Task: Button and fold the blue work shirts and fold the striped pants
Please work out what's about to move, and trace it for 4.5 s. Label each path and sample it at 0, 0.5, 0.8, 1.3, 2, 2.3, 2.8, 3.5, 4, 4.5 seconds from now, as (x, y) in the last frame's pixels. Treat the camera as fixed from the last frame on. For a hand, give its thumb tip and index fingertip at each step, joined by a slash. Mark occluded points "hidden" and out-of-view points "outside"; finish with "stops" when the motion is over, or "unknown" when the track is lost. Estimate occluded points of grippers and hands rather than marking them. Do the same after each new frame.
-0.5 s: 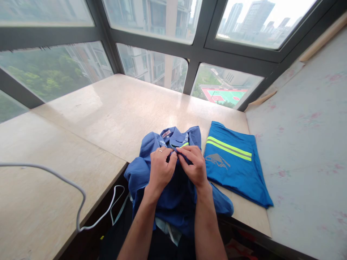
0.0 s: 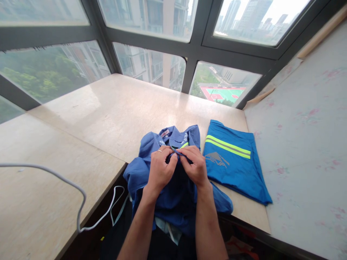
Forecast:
left hand: (175, 153)/(177, 156) (176, 154)/(177, 154) (176, 154)/(181, 149) (181, 156)/(185, 148) (173, 155)/(176, 139) (172, 155)/(179, 142) (172, 153)/(174, 143) (171, 153)/(174, 143) (164, 148)/(164, 141) (167, 171)/(157, 150)
right hand: (181, 154)/(174, 151) (183, 152)/(178, 152) (182, 153)/(179, 153) (184, 152)/(183, 148) (183, 150)/(180, 149) (182, 151)/(180, 151) (181, 150)/(180, 151) (177, 154)/(174, 147) (189, 148)/(187, 147) (203, 145)/(207, 145)

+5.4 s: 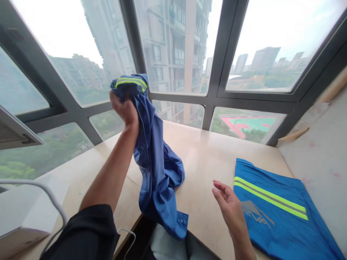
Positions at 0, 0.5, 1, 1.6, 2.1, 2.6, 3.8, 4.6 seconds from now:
dark blue work shirt: (155, 155) (154, 121) (158, 163) (159, 158) stops
bright blue work shirt: (279, 209) (279, 209) (279, 209) (279, 209) (279, 209) (296, 207) (226, 196) (253, 167)
left hand: (119, 95)/(123, 89) (144, 68)/(140, 58) (159, 157)/(156, 144) (220, 189)/(218, 174) outside/(283, 240) (274, 235)/(274, 228) (187, 187)/(185, 180) (231, 197)/(222, 185)
right hand: (213, 188)/(212, 184) (207, 199)/(205, 194) (197, 209)/(194, 203) (236, 210)/(231, 205) (310, 243)/(320, 233) (304, 230)/(300, 227) (240, 209)/(219, 183) (281, 128)/(284, 121)

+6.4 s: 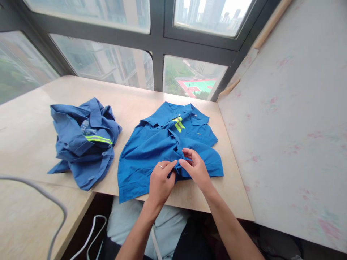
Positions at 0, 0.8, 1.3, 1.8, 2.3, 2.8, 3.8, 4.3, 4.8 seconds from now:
bright blue work shirt: (169, 147) (170, 150) (168, 157) (163, 159) (161, 157) (161, 158) stops
left hand: (172, 169)/(178, 162) (166, 163)/(173, 160) (143, 168)/(145, 164) (153, 173)/(151, 172) (146, 172)/(148, 175) (143, 171)/(142, 186) (96, 182)/(99, 188) (168, 168)/(159, 157) (158, 167)/(162, 165)
right hand: (180, 160)/(182, 150) (175, 170)/(178, 157) (165, 165)/(166, 164) (155, 166)/(155, 167) (153, 165)/(151, 169) (150, 166)/(148, 169) (205, 150)/(202, 147) (198, 155)/(204, 148) (165, 163)/(164, 161)

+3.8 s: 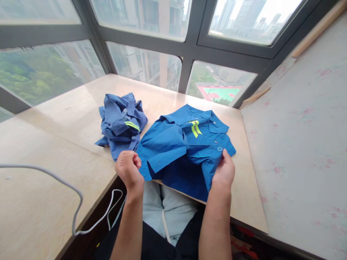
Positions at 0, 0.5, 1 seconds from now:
left hand: (133, 153)/(134, 158) (186, 158)/(180, 147) (178, 155)/(182, 154)
right hand: (224, 149)/(220, 146) (217, 150)/(224, 145) (185, 153)/(183, 151)

